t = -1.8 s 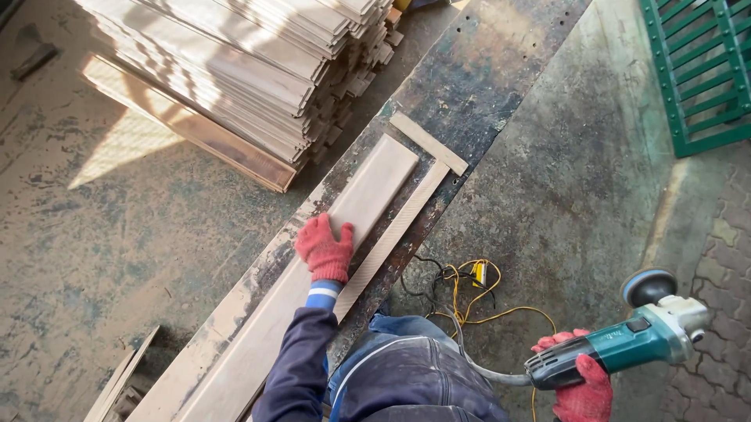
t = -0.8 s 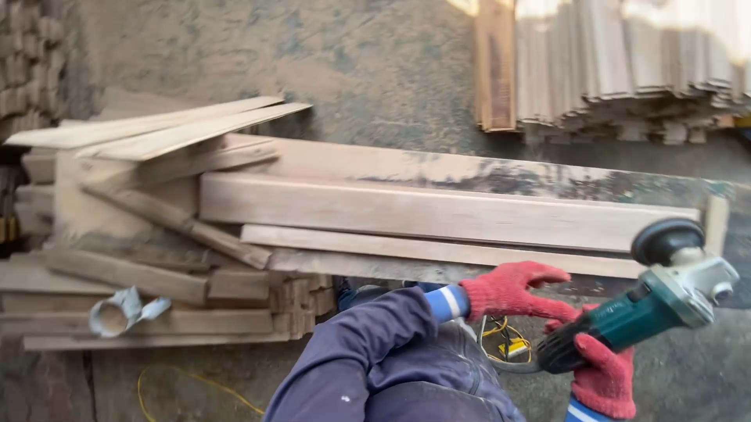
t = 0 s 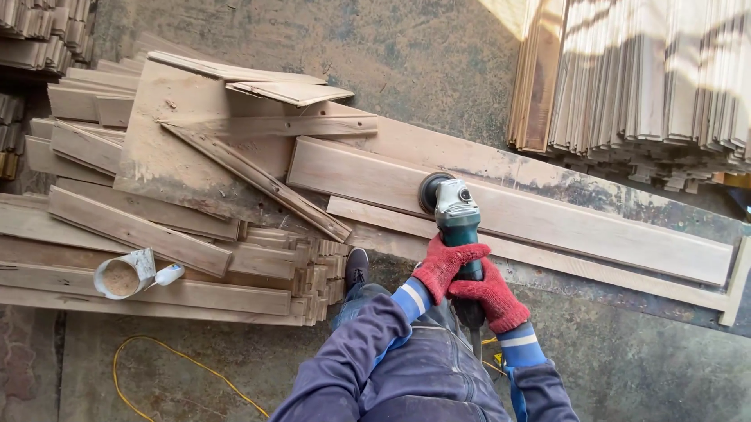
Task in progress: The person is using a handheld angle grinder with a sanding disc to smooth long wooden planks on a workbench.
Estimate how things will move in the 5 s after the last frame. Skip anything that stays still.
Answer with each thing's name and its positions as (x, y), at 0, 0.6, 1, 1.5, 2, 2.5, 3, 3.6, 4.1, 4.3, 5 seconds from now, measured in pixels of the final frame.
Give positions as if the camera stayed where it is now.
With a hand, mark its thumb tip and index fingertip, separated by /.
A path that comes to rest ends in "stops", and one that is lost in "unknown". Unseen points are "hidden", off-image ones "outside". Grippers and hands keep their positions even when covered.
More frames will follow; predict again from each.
teal angle grinder with sanding disc: (458, 229) (454, 224) (437, 219) (410, 214) (385, 209) (359, 210) (432, 219) (506, 238) (471, 223) (453, 214) (362, 191)
left hand: (483, 247)/(469, 237) (475, 242)/(468, 234) (469, 234)/(451, 227) (439, 228)/(425, 222) (417, 222)/(403, 217) (394, 217)/(377, 218) (459, 235)/(442, 225) (530, 265)/(510, 250) (495, 246)/(479, 234) (482, 238)/(465, 225) (388, 198)/(376, 194)
right hand: (440, 294)/(452, 266) (441, 293)/(449, 259) (426, 290)/(434, 256) (401, 287)/(410, 252) (375, 280)/(384, 247) (360, 277)/(368, 243) (421, 282)/(431, 255) (473, 293)/(483, 276) (445, 283)/(457, 263) (430, 277)/(441, 254) (360, 251)/(371, 228)

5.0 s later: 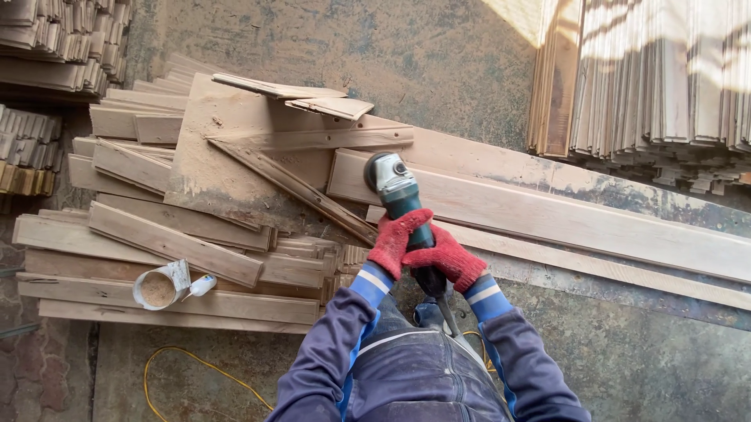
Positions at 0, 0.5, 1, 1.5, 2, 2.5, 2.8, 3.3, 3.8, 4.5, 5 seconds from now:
teal angle grinder with sanding disc: (402, 203) (450, 210) (532, 241) (457, 217) (457, 222) (539, 243) (490, 222) (414, 204) (516, 223) (596, 248) (574, 242)
left hand: (428, 210)/(413, 206) (473, 222)/(457, 216) (555, 267)/(534, 250) (484, 230)/(464, 223) (491, 233)/(468, 229) (559, 263)/(538, 251) (519, 240)/(497, 231) (438, 211)/(428, 214) (539, 239)/(519, 231) (619, 269)/(594, 258) (599, 264)/(572, 253)
right hand: (403, 262)/(411, 240) (436, 269)/(445, 246) (501, 289)/(510, 275) (449, 278)/(455, 254) (457, 281)/(459, 253) (512, 294)/(518, 277) (477, 279)/(482, 259) (419, 267)/(418, 237) (510, 280)/(511, 254) (577, 298)/(576, 279) (557, 292)/(560, 277)

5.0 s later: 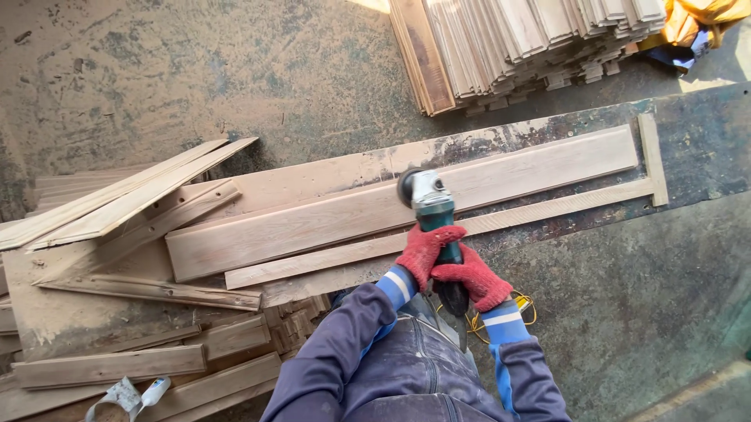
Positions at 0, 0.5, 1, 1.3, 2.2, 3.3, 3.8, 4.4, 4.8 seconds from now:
teal angle grinder with sanding disc: (435, 216) (418, 223) (449, 224) (403, 236) (370, 250) (359, 259) (356, 245) (466, 219) (412, 228)
left hand: (463, 229)/(446, 223) (451, 235)/(433, 229) (476, 242)/(458, 233) (433, 249)/(418, 241) (400, 257)/(388, 253) (382, 266)/(372, 264) (387, 253)/(375, 247) (492, 241)/(476, 230) (442, 245)/(429, 236)
right hand: (428, 276)/(435, 255) (421, 276)/(428, 260) (434, 281)/(443, 265) (395, 297)/(404, 273) (362, 318)/(374, 289) (358, 324)/(368, 293) (364, 303)/(369, 275) (449, 274)/(458, 260) (401, 290)/(411, 271)

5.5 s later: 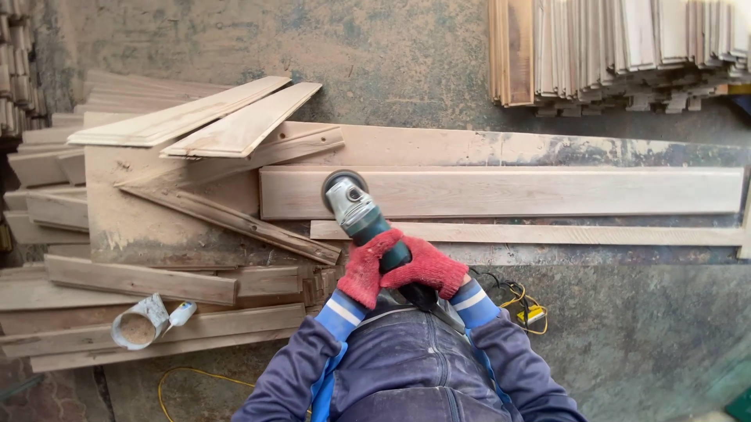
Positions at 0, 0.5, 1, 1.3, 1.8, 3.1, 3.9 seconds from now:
teal angle grinder with sanding disc: (366, 227) (452, 224) (428, 229) (484, 225) (402, 223) (494, 219) (395, 221)
left hand: (411, 222)/(387, 225) (478, 236)/(458, 230) (475, 239)/(447, 233) (515, 245)/(492, 234) (444, 227)/(420, 222) (519, 243)/(498, 230) (272, 236)/(281, 197)
right hand: (379, 289)/(382, 255) (443, 286)/(451, 263) (430, 290)/(435, 261) (465, 285)/(475, 264) (407, 284)/(411, 255) (466, 271)/(476, 260) (386, 279)/(398, 254)

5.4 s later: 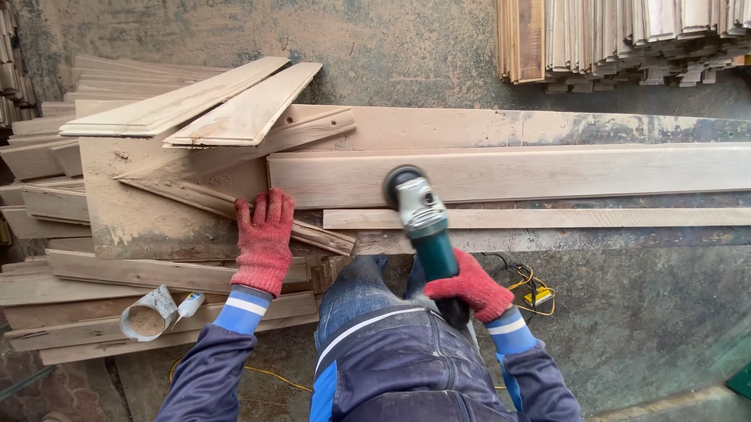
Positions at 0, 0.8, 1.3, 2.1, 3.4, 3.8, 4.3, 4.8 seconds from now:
teal angle grinder with sanding disc: (428, 234) (573, 224) (489, 222) (413, 229) (380, 226) (550, 221) (450, 213) (397, 220)
long pale wooden plank: (516, 173) (507, 173) (511, 160) (512, 163) (515, 167) (506, 167) (516, 156) (514, 154)
right hand: (420, 295)/(429, 264) (540, 259)/(539, 247) (466, 274)/(473, 256) (402, 285)/(413, 259) (374, 283)/(384, 252) (511, 255)/(518, 248) (431, 264)/(441, 242) (396, 275)/(400, 240)

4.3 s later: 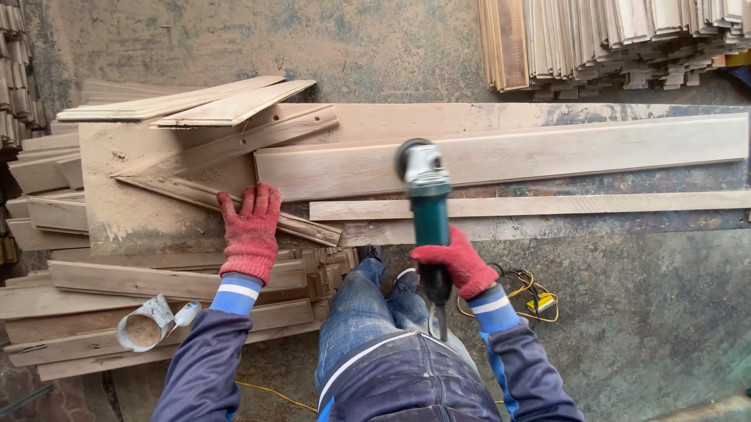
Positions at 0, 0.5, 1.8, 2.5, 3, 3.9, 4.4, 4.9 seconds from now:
teal angle grinder with sanding disc: (428, 205) (376, 212) (621, 273) (590, 211) (433, 206) (334, 202) (331, 197) (514, 204)
long pale wooden plank: (499, 157) (498, 156) (474, 172) (497, 179) stops
left hand: (265, 229)/(273, 189) (267, 226)/(276, 188) (505, 171)/(497, 144) (599, 261)/(577, 219) (473, 213)/(453, 208) (365, 198)/(356, 200) (360, 193)/(354, 193) (539, 219)/(521, 212)
right hand: (411, 256)/(422, 235) (374, 265)/(380, 234) (572, 303)/(580, 288) (559, 270)/(564, 247) (432, 275)/(436, 242) (331, 264)/(335, 231) (339, 260)/(344, 231) (493, 266)/(500, 242)

